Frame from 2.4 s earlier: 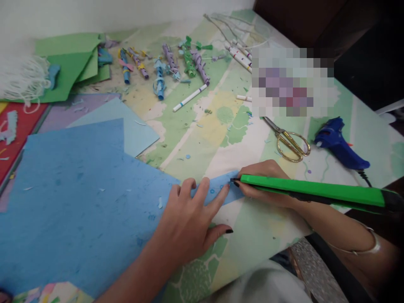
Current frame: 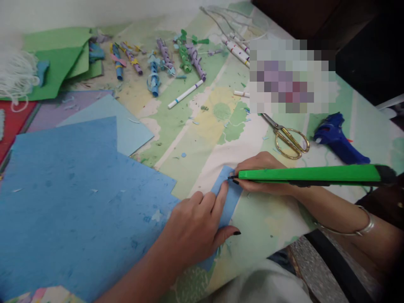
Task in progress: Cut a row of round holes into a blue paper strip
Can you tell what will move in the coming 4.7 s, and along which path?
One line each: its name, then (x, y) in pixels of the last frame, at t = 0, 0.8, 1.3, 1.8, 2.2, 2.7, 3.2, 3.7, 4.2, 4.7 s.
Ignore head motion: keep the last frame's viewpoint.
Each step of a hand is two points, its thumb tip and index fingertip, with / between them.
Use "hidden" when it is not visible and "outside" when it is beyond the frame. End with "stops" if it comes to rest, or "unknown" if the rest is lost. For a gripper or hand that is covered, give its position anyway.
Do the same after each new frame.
blue paper strip: (221, 215) (222, 215) (222, 216) (221, 217) (221, 216) (221, 219) (221, 202) (234, 191) (224, 206) (225, 221)
green utility knife: (306, 175) (308, 175) (314, 195) (313, 199) (311, 204) (323, 185) (332, 184) (347, 186) (355, 201) (319, 217)
left hand: (235, 227)/(226, 185) (236, 225)/(226, 184) (235, 222)/(228, 187) (235, 220)/(229, 183) (235, 221)/(228, 184) (233, 220)/(226, 182) (230, 210)/(227, 185) (220, 198)/(231, 182) (236, 169)/(239, 164) (233, 178)/(230, 181)
right hand: (238, 179)/(245, 185) (240, 178)/(248, 186) (241, 179)/(257, 191) (239, 184)/(254, 193) (240, 183)/(254, 195) (253, 167)/(258, 181) (264, 160)/(252, 150) (274, 156)/(261, 150) (272, 163)/(262, 151) (251, 170)/(241, 169)

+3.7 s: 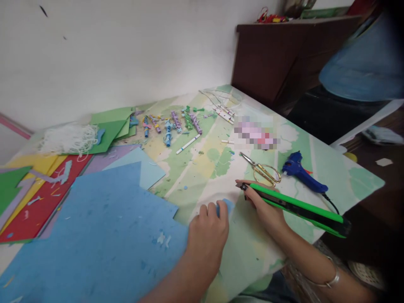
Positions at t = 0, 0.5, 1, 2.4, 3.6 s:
blue paper strip: (222, 215) (212, 224) (212, 237) (227, 236) (224, 241)
green utility knife: (290, 205) (295, 216) (270, 227) (285, 221) (267, 228)
left hand: (211, 221)/(220, 208) (218, 196)/(222, 193) (218, 203)/(217, 206) (219, 201)/(217, 211) (214, 217)/(218, 205)
right hand: (244, 186)/(238, 182) (244, 191)/(237, 183) (228, 197)/(224, 196) (244, 191)/(236, 190) (231, 216)/(234, 225)

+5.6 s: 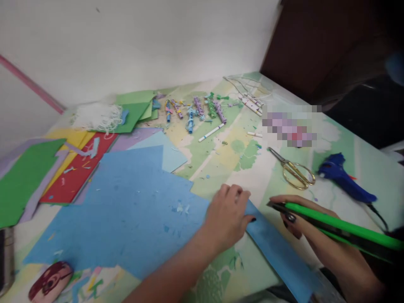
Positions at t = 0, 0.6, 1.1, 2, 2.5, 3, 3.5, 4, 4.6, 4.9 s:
blue paper strip: (273, 244) (267, 231) (267, 234) (267, 230) (263, 212) stops
green utility knife: hidden (345, 233) (301, 219) (309, 234) (302, 215) (303, 219) (307, 222) (304, 219) (310, 225) (314, 228)
left hand: (253, 218)/(248, 201) (236, 202)/(238, 203) (236, 201)/(236, 203) (234, 200)/(237, 204) (235, 204)/(237, 205) stops

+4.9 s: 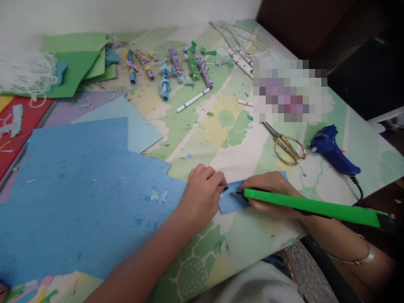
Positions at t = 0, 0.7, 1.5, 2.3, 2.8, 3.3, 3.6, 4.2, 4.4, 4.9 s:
blue paper strip: (252, 191) (253, 188) (254, 188) (254, 186) (254, 187) (224, 178) (223, 175) (223, 175) (223, 175) (212, 180)
green utility knife: (307, 207) (316, 226) (310, 232) (306, 239) (311, 244) (308, 216) (305, 207) (312, 213) (313, 214) (311, 209)
left hand: (220, 184)/(224, 190) (219, 194)/(221, 201) (219, 195)/(221, 201) (220, 195)/(221, 202) (219, 196)/(221, 202) (231, 219)/(231, 209) (227, 226)/(231, 208) (227, 222)/(232, 211) (228, 221)/(232, 210) (235, 216)/(237, 210)
right hand: (251, 196)/(245, 199) (249, 204)/(247, 209) (249, 208)/(244, 213) (248, 208)/(245, 215) (249, 208)/(246, 215) (248, 207)/(245, 208) (250, 206)/(243, 203) (254, 203)/(246, 207) (255, 205)/(249, 209) (252, 204)/(256, 211)

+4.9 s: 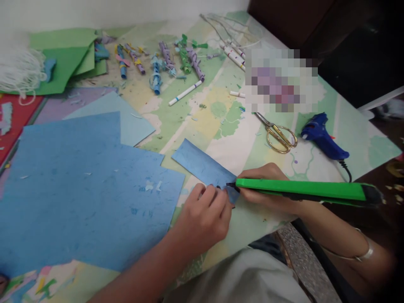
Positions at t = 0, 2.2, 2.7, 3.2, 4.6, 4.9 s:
blue paper strip: (205, 168) (198, 178) (199, 179) (201, 179) (188, 184) (196, 196)
green utility knife: (298, 189) (305, 212) (301, 214) (297, 217) (226, 168) (227, 180)
left hand: (228, 201)/(229, 196) (227, 195)/(228, 186) (227, 194)/(228, 186) (230, 196)/(229, 188) (181, 141)/(174, 132) (194, 163)/(187, 144)

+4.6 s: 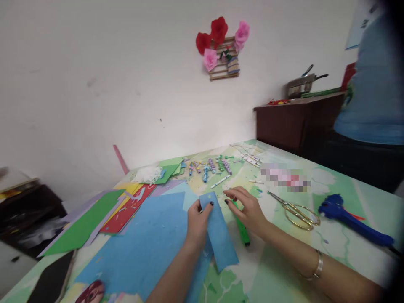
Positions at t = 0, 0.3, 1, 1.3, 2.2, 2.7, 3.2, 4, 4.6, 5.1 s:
blue paper strip: (218, 231) (223, 238) (225, 241) (225, 241) (223, 243) (224, 242) (226, 243) (221, 247) stops
gold-handled scissors: (294, 210) (294, 210) (294, 210) (294, 210) (294, 210) hidden hidden (266, 213) (257, 227) (248, 240)
left hand: (216, 202)/(213, 199) (221, 212)/(219, 205) (218, 211)/(219, 207) (218, 210)/(219, 210) (219, 210)/(221, 208) (224, 213)/(220, 207) (229, 219)/(223, 213) (218, 217)/(225, 212) (209, 220)/(228, 220) (208, 224)/(232, 247)
right hand: (230, 199)/(224, 194) (221, 214)/(216, 209) (226, 208)/(224, 212) (225, 211)/(222, 214) (227, 202)/(221, 199) (264, 197)/(262, 198) unknown

